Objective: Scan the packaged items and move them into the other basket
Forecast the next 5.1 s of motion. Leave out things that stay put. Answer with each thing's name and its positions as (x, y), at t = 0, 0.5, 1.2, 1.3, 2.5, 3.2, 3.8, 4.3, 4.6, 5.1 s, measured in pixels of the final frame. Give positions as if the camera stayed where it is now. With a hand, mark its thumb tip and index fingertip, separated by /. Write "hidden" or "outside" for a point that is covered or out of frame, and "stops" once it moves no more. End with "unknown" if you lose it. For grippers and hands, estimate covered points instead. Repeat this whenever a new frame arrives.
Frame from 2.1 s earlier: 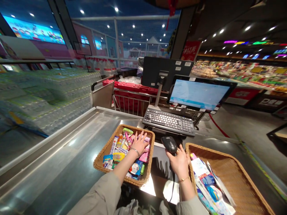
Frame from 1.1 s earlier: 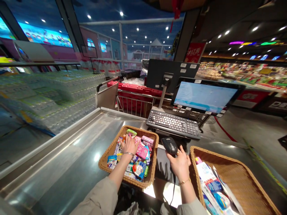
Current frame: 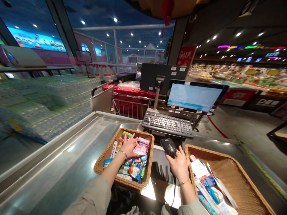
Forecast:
black barcode scanner: (169, 146) (170, 147) (171, 150) (171, 150) (169, 154) (185, 157) (227, 172) (248, 184) (256, 189) (230, 172)
flat bright pink packet: (139, 150) (148, 141) (158, 140) (158, 140) (161, 142) (174, 144) (201, 158) (218, 176) (215, 181) (213, 182)
left hand: (139, 157)/(139, 147) (149, 147)/(146, 137) (157, 146)/(154, 135) (158, 146)/(154, 135) (159, 147)/(157, 136) (173, 149)/(170, 137) (200, 162)/(194, 148) (218, 182)/(211, 166) (214, 186)/(211, 170) (208, 173)/(202, 158)
right hand: (167, 153)/(168, 152) (169, 154)/(170, 151) (171, 158)/(172, 156) (171, 158)/(172, 156) (171, 164)/(170, 161) (185, 166)/(186, 160) (223, 177)/(225, 176) (243, 187)/(246, 188) (249, 191)/(253, 193) (227, 176)/(230, 177)

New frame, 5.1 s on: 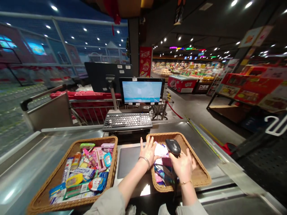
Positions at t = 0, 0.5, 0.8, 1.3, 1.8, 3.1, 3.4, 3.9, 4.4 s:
black barcode scanner: (173, 147) (146, 145) (135, 147) (132, 148) (133, 148) (131, 150) (128, 151) (126, 154) (126, 154)
left hand: (161, 155)/(157, 143) (125, 153)/(121, 143) (105, 154)/(102, 145) (102, 152)/(105, 145) (105, 151)/(105, 147) (104, 151)/(103, 149) (105, 151)/(105, 146) (110, 150)/(110, 144) (112, 149)/(111, 144)
right hand: (170, 151)/(174, 151) (144, 151)/(146, 150) (132, 155)/(136, 152) (129, 155)/(132, 152) (131, 155)/(134, 151) (130, 158)/(132, 153) (128, 160)/(128, 157) (128, 162)/(128, 159) (128, 163)/(128, 162)

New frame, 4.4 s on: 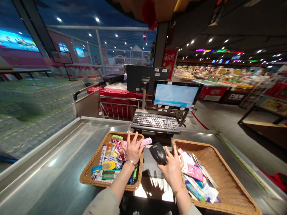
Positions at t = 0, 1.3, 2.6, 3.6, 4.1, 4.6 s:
black barcode scanner: (158, 153) (164, 153) (222, 170) (220, 168) (185, 153) (162, 152)
slim pale pink box: (146, 142) (150, 141) (198, 161) hidden hidden hidden
left hand: (144, 145)/(143, 140) (148, 144)/(147, 139) (194, 168)/(195, 163) (200, 175)/(197, 162) (164, 157)/(160, 143) (135, 151)/(131, 142)
right hand: (161, 163)/(160, 161) (166, 162)/(165, 159) (219, 175)/(223, 174) (217, 172)/(221, 171) (184, 158)/(186, 154) (161, 159)/(162, 154)

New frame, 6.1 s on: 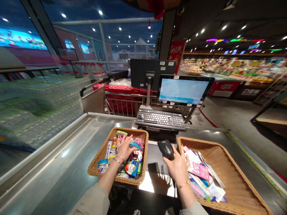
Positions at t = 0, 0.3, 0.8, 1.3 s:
left hand: (137, 148)/(134, 144) (137, 146)/(135, 144) (134, 144)/(130, 144) (131, 154)/(132, 146)

